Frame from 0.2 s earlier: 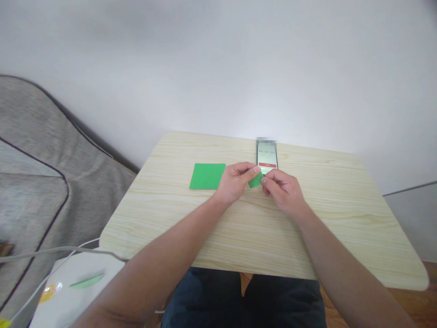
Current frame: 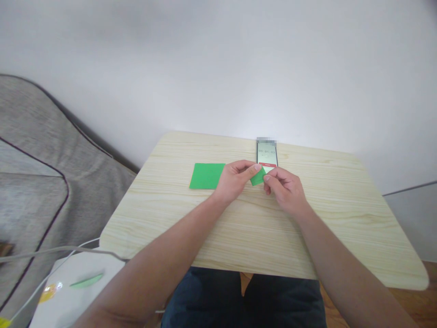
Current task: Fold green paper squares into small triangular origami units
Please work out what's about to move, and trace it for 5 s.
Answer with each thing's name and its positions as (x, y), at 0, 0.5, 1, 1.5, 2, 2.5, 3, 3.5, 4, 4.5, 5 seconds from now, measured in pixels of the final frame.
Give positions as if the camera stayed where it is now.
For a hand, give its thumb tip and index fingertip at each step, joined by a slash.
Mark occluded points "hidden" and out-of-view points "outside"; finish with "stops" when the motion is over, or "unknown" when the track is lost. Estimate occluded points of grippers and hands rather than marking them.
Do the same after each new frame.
small folded green paper: (257, 176) (259, 176) (259, 173) (261, 171) (264, 175) (262, 183) (262, 176) (265, 169) (260, 181) (262, 177) (269, 216)
left hand: (263, 166)/(262, 172) (262, 165)/(256, 176) (262, 166)/(256, 176) (268, 176)/(257, 177) (266, 172)/(262, 177) (265, 171)/(260, 178) (263, 168)/(258, 175) (261, 167)/(255, 181) (267, 170)/(261, 180) (266, 169)/(265, 166) (263, 225)/(266, 219)
right hand: (266, 177)/(267, 187) (265, 175)/(263, 184) (265, 174)/(265, 184) (266, 174)/(268, 183) (267, 173)/(266, 181) (266, 173)/(266, 184) (260, 179)/(260, 190) (263, 178)/(263, 189) (263, 177)/(260, 188) (267, 174)/(265, 186) (279, 216)/(278, 232)

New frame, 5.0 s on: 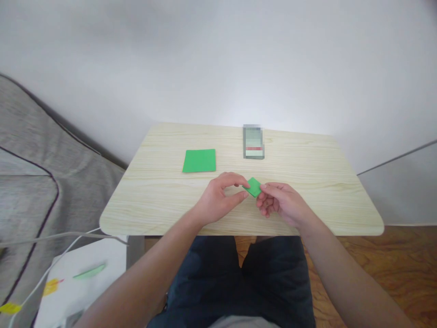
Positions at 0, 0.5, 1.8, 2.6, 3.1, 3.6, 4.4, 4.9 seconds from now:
small folded green paper: (253, 187) (253, 191) (249, 198) stops
left hand: (248, 194)/(251, 189) (246, 194)/(248, 192) (241, 199)/(242, 200) (243, 197)/(241, 199) (244, 199)/(243, 200) (243, 198)/(241, 199) (244, 194)/(239, 197) (241, 195)/(246, 194)
right hand: (261, 186)/(261, 200) (259, 190)/(261, 204) (258, 202)/(256, 201) (256, 198)/(258, 200) (252, 201)/(250, 200) (251, 197)/(250, 198) (251, 194)/(255, 196) (252, 195)/(254, 196)

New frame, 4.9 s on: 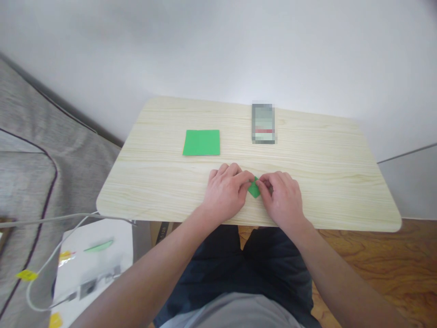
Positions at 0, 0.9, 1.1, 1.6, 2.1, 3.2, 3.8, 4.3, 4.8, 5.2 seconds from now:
small folded green paper: (254, 188) (256, 189) (256, 190) (255, 191) (257, 185) (259, 144) (261, 148) (261, 146) stops
left hand: (248, 182)/(252, 182) (251, 183)/(257, 179) (251, 184)/(257, 180) (245, 190)/(253, 184) (253, 190)/(257, 186) (257, 145)/(254, 142) (256, 143)/(258, 144) (258, 144)/(253, 145) (258, 143)/(253, 145) (258, 138)/(254, 143)
right hand: (259, 182)/(262, 184) (266, 186)/(264, 185) (269, 189)/(261, 186) (268, 193)/(260, 188) (263, 195)/(257, 184) (263, 143)/(263, 144) (269, 144)/(269, 145) (266, 145)/(265, 134) (266, 142)/(265, 144) (268, 142)/(266, 146)

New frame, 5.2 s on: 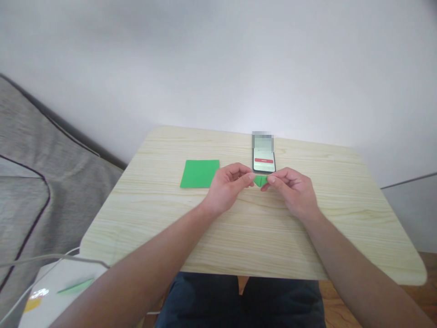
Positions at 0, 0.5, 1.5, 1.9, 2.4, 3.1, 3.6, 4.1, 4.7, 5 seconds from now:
left hand: (259, 176)/(254, 178) (260, 177)/(255, 178) (258, 179)/(258, 182) (255, 175)/(252, 178) (259, 181)/(254, 189) (261, 186)/(254, 187) (255, 184)/(251, 187) (254, 184)/(252, 187) (253, 183)/(255, 183) (255, 181)/(256, 176)
right hand: (269, 179)/(268, 181) (270, 177)/(270, 177) (265, 181)/(263, 178) (266, 183)/(262, 183) (264, 185)/(263, 187) (267, 182)/(265, 187) (266, 184)/(266, 178) (265, 184)/(265, 179) (263, 186)/(263, 181) (261, 189)/(260, 180)

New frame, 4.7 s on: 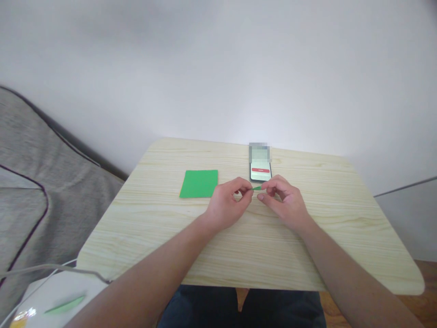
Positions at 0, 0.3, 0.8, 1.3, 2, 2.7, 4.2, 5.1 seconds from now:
small folded green paper: (257, 188) (259, 187) (256, 184) (257, 187) (258, 191) (259, 192) (258, 199) (256, 198)
left hand: (251, 193)/(253, 192) (253, 191)/(253, 186) (256, 189)/(252, 180) (257, 190)/(256, 183) (258, 192)/(260, 190) (260, 193)/(261, 189) (255, 200)/(257, 203) (253, 198)/(255, 202)
right hand: (260, 196)/(261, 191) (258, 199)/(257, 190) (258, 208)/(252, 193) (258, 208)/(252, 194) (259, 198)/(260, 195) (259, 199)/(262, 202) (262, 197)/(261, 199) (261, 197)/(260, 198)

